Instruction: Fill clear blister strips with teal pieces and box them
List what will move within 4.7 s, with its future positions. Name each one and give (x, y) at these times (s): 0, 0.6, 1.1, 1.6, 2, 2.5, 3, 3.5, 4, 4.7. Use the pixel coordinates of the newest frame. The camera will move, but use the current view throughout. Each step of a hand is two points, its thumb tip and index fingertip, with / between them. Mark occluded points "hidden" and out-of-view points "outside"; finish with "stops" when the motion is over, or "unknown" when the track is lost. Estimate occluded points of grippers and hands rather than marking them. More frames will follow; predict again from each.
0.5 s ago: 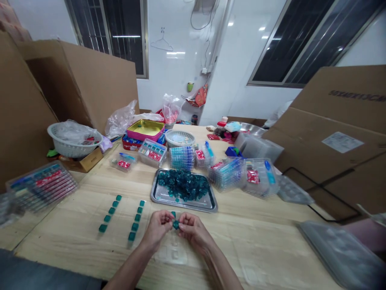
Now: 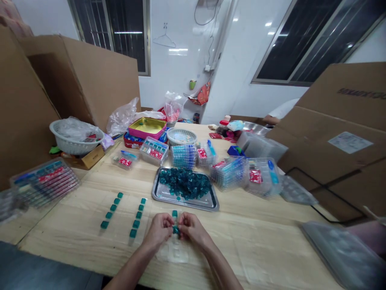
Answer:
teal square piece: (176, 230) (175, 227) (168, 223) stops
teal square piece: hidden hidden hidden hidden (172, 206) (173, 215) (172, 218) (173, 221) (171, 229) (169, 231)
left hand: (173, 229)/(174, 224) (171, 225)/(177, 223) (172, 231)/(178, 233) (170, 228)/(176, 227) (170, 209)/(170, 209) (173, 216)/(173, 211) (173, 220)/(172, 214) (175, 224)/(173, 217) (169, 227)/(169, 222) (163, 227)/(169, 229)
right hand: (175, 227)/(180, 224) (183, 224)/(178, 225) (185, 205)/(180, 205) (174, 191)/(171, 191) (172, 210)/(173, 208) (175, 215)/(177, 217) (173, 221)/(177, 220) (175, 225)/(175, 217) (173, 227)/(175, 225) (179, 215)/(175, 219)

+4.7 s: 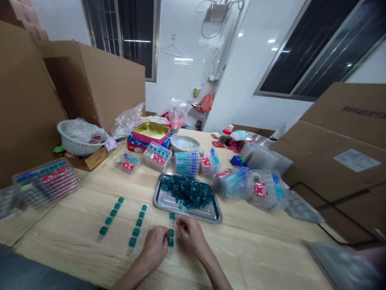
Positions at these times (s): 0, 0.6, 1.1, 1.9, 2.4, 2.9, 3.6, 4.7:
teal square piece: hidden hidden (172, 222) (169, 252) (169, 252) (168, 251) (167, 256) (167, 255)
left hand: (163, 237)/(170, 239) (171, 232)/(171, 236) (170, 220)/(169, 218) (160, 249)/(168, 250) (172, 241)/(173, 230) (167, 238)/(167, 230) (168, 235)/(169, 233) (177, 219)/(173, 218)
right hand: (181, 225)/(176, 229) (183, 199)/(177, 199) (173, 223)/(175, 222) (175, 250)/(173, 251) (183, 247)/(176, 247) (227, 240)/(224, 236) (190, 205)/(186, 206) (177, 222)/(177, 216)

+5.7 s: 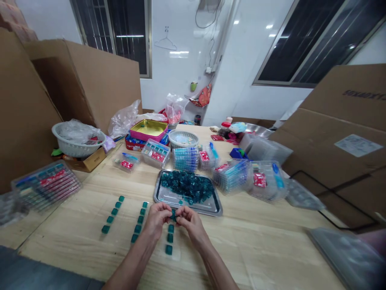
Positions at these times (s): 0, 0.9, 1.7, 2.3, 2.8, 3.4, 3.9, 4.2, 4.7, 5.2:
clear blister tray: (166, 234) (166, 234) (166, 234) (166, 234) (165, 233) (142, 227) (137, 223) stops
clear blister tray: hidden hidden hidden hidden hidden (266, 263) (195, 260) (174, 247) (166, 243) (166, 243)
clear blister tray with five teal pieces: (135, 222) (135, 222) (135, 222) (135, 222) (135, 222) (119, 216) (113, 216) stops
clear blister tray with five teal pieces: (109, 214) (109, 214) (109, 214) (109, 214) (109, 214) (103, 204) (89, 207) stops
teal square piece: (170, 238) (170, 238) (170, 238) (170, 238) (170, 238) (146, 237) (140, 229) stops
teal square piece: (169, 250) (169, 250) (169, 250) (169, 250) (168, 249) (142, 247) (137, 239) stops
teal square piece: (174, 216) (175, 211) (174, 214) (172, 218) (172, 219) (152, 218) (145, 212) stops
teal square piece: hidden hidden (182, 215) (180, 216) (185, 217) (198, 233) (210, 248) (190, 227) (180, 228) (179, 237)
left hand: (171, 213)/(170, 211) (169, 207)/(166, 204) (173, 212)/(171, 210) (168, 216)/(172, 216) (171, 218)/(176, 220) (150, 214)/(151, 212) (208, 289)/(202, 245) (182, 251)/(183, 233) (179, 231)/(180, 233) (181, 245)/(178, 238)
right hand: (175, 218)/(178, 215) (184, 214)/(187, 214) (175, 216)/(179, 213) (177, 218)/(175, 217) (177, 216)/(178, 216) (284, 251)/(284, 250) (206, 245)/(202, 242) (190, 229)/(187, 220) (183, 233)/(180, 226) (179, 242)/(182, 238)

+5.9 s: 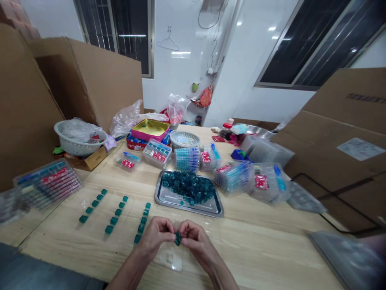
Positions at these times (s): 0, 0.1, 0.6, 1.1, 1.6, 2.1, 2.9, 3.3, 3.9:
teal square piece: (178, 238) (176, 234) (174, 217) stops
left hand: (178, 239)/(174, 236) (177, 234)/(173, 232) (168, 215)/(172, 212) (170, 213)/(175, 215) (172, 216)/(174, 213) (173, 214)/(177, 214) (171, 214)/(173, 216) (171, 212)/(174, 213) (172, 208)/(174, 200)
right hand: (181, 240)/(181, 235) (179, 236)/(182, 231) (178, 217)/(179, 215) (180, 216)/(173, 214) (195, 204)/(191, 204) (188, 204)/(184, 198) (179, 186)/(173, 183) (176, 192)/(174, 192) (176, 193)/(174, 189)

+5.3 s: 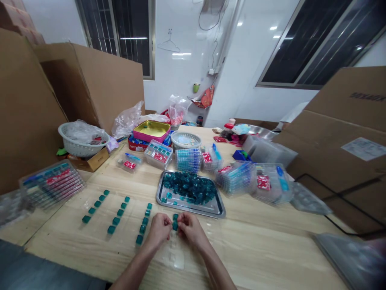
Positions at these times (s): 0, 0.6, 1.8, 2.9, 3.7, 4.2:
teal square piece: hidden hidden hidden (176, 202) (172, 241) (171, 242)
left hand: (171, 227)/(172, 226) (173, 221)/(176, 224) (167, 219)/(172, 219) (171, 210)/(172, 212) (170, 242)/(171, 240) (168, 243)/(170, 239)
right hand: (177, 223)/(179, 222) (181, 214)/(178, 216) (177, 228)/(172, 233) (177, 204)/(175, 201) (176, 244)/(170, 244) (177, 243)/(172, 244)

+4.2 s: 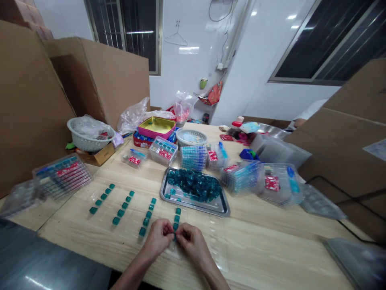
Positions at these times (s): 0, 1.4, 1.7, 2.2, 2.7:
teal square piece: hidden hidden (208, 199) (183, 223) (175, 246)
left hand: (171, 237)/(173, 233) (171, 232)/(174, 237) (176, 239)/(179, 241) (181, 222)/(180, 220) (172, 240)/(175, 245)
right hand: (180, 238)/(176, 239) (180, 235)/(177, 236) (205, 198)/(205, 197) (187, 219)/(187, 216) (179, 244)/(179, 248)

